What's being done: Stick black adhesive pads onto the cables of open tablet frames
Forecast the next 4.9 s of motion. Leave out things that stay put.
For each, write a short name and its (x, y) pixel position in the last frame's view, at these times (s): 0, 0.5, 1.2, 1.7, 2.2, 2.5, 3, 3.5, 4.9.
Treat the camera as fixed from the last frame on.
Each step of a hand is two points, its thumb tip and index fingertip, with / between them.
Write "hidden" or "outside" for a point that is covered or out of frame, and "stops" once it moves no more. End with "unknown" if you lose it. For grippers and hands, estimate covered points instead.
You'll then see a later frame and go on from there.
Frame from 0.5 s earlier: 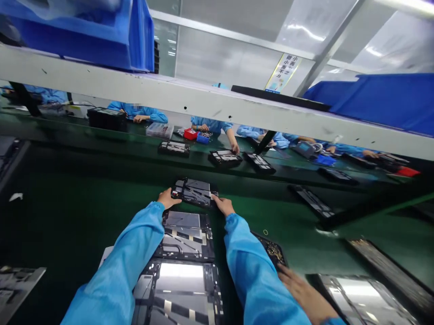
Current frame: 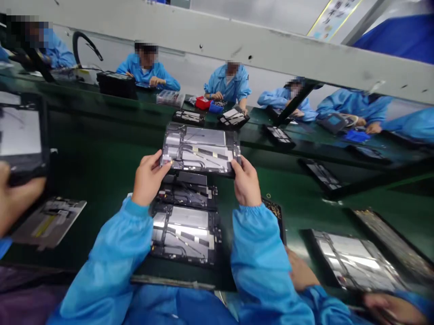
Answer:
open tablet frame with cables: (201, 150) (177, 246) (178, 235) stops
left hand: (170, 164)/(162, 152) (138, 265)/(138, 247) (127, 231)/(120, 201) (127, 226)/(127, 208) (165, 269)/(164, 266) (163, 269)/(163, 266) (162, 267)/(165, 269) (166, 265)/(168, 265) (135, 252)/(144, 243)
right hand: (232, 160)/(231, 153) (270, 295)/(258, 277) (128, 219)/(129, 218) (154, 237)/(151, 243) (172, 275)/(168, 272) (171, 271)/(168, 268) (171, 272)/(167, 266) (177, 270)/(174, 266) (163, 271)/(157, 256)

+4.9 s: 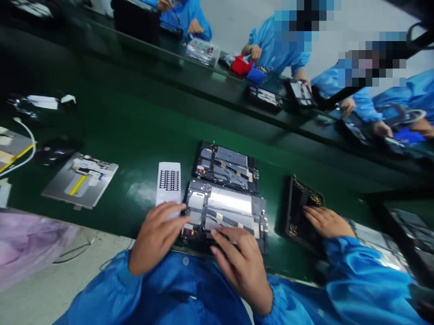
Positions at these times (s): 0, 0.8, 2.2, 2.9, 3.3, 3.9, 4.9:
left hand: (180, 223)/(190, 215) (165, 197)/(165, 173) (244, 245)/(244, 245) (248, 244)/(249, 246) stops
right hand: (215, 246)/(209, 232) (203, 189)/(199, 191) (251, 249)/(246, 244) (261, 254)/(257, 247) (260, 250)/(256, 246) (260, 250)/(255, 246) (255, 260)/(258, 245)

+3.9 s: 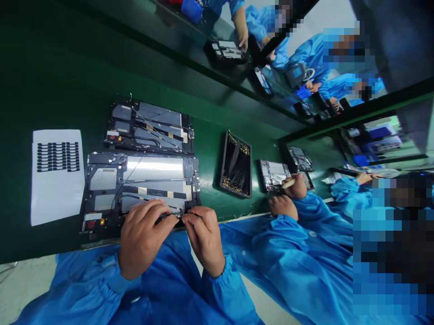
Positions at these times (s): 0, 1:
right hand: (187, 220)/(182, 218) (186, 229)/(183, 217)

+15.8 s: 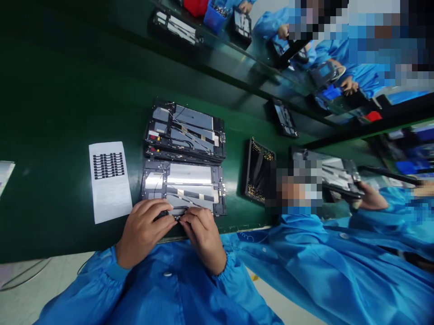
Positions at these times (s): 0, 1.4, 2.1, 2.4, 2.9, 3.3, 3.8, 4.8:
left hand: (172, 221)/(174, 222) (118, 193)/(109, 166) (192, 223)/(194, 218) (205, 216)/(204, 216) (206, 215)/(205, 217) (206, 215)/(208, 217) (207, 214)/(208, 217) (206, 215)/(208, 213)
right hand: (184, 223)/(180, 221) (117, 179)/(120, 180) (224, 226)/(220, 225) (214, 219)/(210, 217) (211, 220)/(207, 215) (214, 220)/(209, 216) (217, 217)/(214, 215) (216, 226)/(216, 214)

